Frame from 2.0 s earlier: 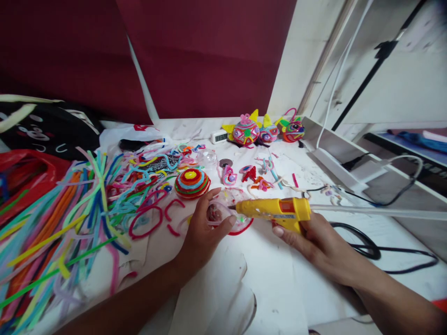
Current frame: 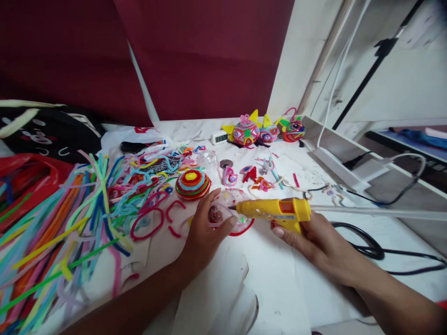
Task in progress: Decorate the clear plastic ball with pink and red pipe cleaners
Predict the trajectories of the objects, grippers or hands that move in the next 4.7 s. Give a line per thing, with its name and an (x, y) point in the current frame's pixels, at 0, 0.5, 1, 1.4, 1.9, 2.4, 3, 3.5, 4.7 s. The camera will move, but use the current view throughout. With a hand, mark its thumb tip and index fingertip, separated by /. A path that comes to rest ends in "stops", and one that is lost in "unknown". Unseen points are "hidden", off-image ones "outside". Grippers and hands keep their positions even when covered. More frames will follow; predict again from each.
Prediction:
yellow hot glue gun: (278, 210) (277, 210) (282, 204) (289, 193) (299, 199) (288, 209) (304, 222) stops
left hand: (233, 215)/(219, 192) (234, 216)/(220, 192) (234, 217)/(220, 193) (232, 215)/(219, 192) (226, 215)/(212, 191) (222, 215)/(208, 190) (225, 217)/(209, 191) (228, 222)/(213, 194) (228, 226)/(215, 213)
right hand: (277, 230)/(272, 225) (276, 230)/(272, 225) (277, 225)/(278, 228) (280, 217)/(294, 234) (302, 215)/(309, 218) (295, 217)/(294, 205) (229, 224)/(240, 183) (226, 220)/(237, 186) (229, 219)/(239, 191)

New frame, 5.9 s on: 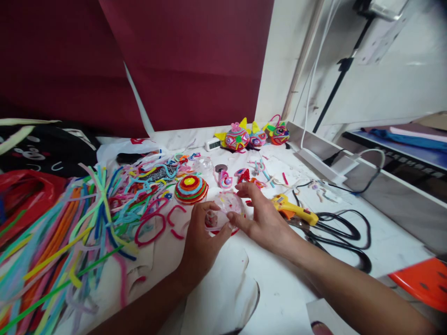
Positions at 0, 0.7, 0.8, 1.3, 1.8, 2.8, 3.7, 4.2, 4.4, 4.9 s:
left hand: (226, 222)/(216, 210) (226, 222)/(215, 209) (225, 222)/(216, 208) (222, 220)/(216, 209) (216, 218)/(214, 208) (223, 221)/(216, 210) (224, 222)/(216, 210) (224, 219)/(215, 210) (223, 218)/(213, 210) (222, 214)/(213, 210)

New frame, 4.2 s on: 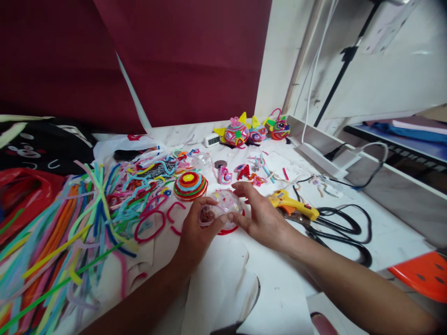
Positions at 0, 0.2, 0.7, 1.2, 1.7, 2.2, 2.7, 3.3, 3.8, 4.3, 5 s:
yellow hot glue gun: (288, 202) (288, 202) (288, 202) (288, 202) (288, 202) (288, 202) (288, 202) (288, 202) (286, 200) (290, 189) (303, 205)
left hand: (223, 215)/(214, 206) (223, 214)/(213, 207) (221, 210)/(213, 206) stops
right hand: (230, 215)/(233, 189) (229, 215)/(232, 189) (230, 215)/(231, 190) (230, 216)/(231, 191) (230, 216)/(231, 190) (252, 206)/(250, 186) (313, 221)/(311, 210) (305, 214)/(301, 207) (295, 207)/(300, 213) (304, 198)/(308, 207) (307, 229)/(309, 219)

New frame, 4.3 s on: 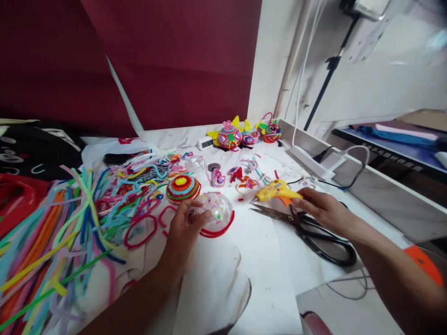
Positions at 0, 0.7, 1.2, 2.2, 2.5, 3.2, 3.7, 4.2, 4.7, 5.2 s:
yellow hot glue gun: (278, 192) (282, 208) (259, 223) (249, 225) (250, 226) (249, 223) (250, 222) (252, 219) stops
right hand: (292, 199)/(297, 208) (293, 230)/(296, 220) (266, 241)/(264, 239) (257, 244)/(252, 242) (257, 246)/(251, 241) (255, 241)/(254, 242) stops

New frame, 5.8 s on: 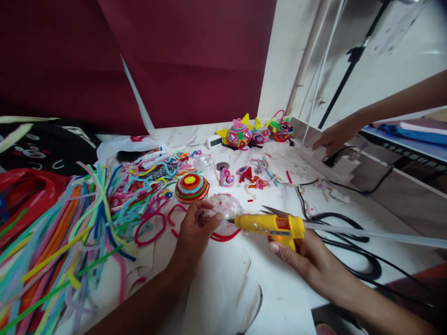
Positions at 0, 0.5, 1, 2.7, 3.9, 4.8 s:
yellow hot glue gun: (274, 226) (274, 229) (277, 228) (273, 198) (282, 202) (282, 202)
left hand: (221, 213)/(211, 209) (223, 213)/(212, 209) (222, 213)/(212, 208) (217, 208)/(206, 203) (220, 214)/(209, 209) (214, 208)/(208, 206)
right hand: (270, 244)/(266, 242) (274, 249)/(269, 245) (277, 247)/(276, 248) (280, 201)/(278, 191) (225, 223)/(230, 203) (225, 226)/(232, 203)

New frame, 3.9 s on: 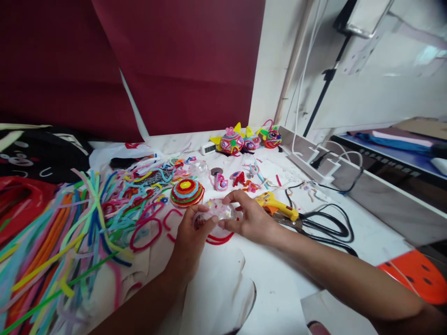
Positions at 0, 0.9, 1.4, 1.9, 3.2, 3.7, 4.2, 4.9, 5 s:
clear plastic ball with pink and red pipe cleaner trim: (217, 219) (216, 219) (218, 219) (218, 222) (217, 223) (216, 222) (214, 218) (230, 180) (234, 180)
left hand: (216, 216)/(205, 212) (210, 209)/(204, 208) (209, 210)/(203, 203) (210, 212)/(207, 205) (210, 213)/(209, 211) (208, 211)/(208, 209) (206, 208)/(204, 204) (219, 168)/(214, 164) (223, 168)/(217, 164)
right hand: (220, 224)/(224, 205) (221, 227)/(226, 205) (222, 230)/(227, 207) (226, 228)/(228, 211) (227, 229)/(228, 210) (227, 231)/(228, 209) (227, 230)/(227, 206) (241, 187)/(245, 162) (244, 186)/(248, 163)

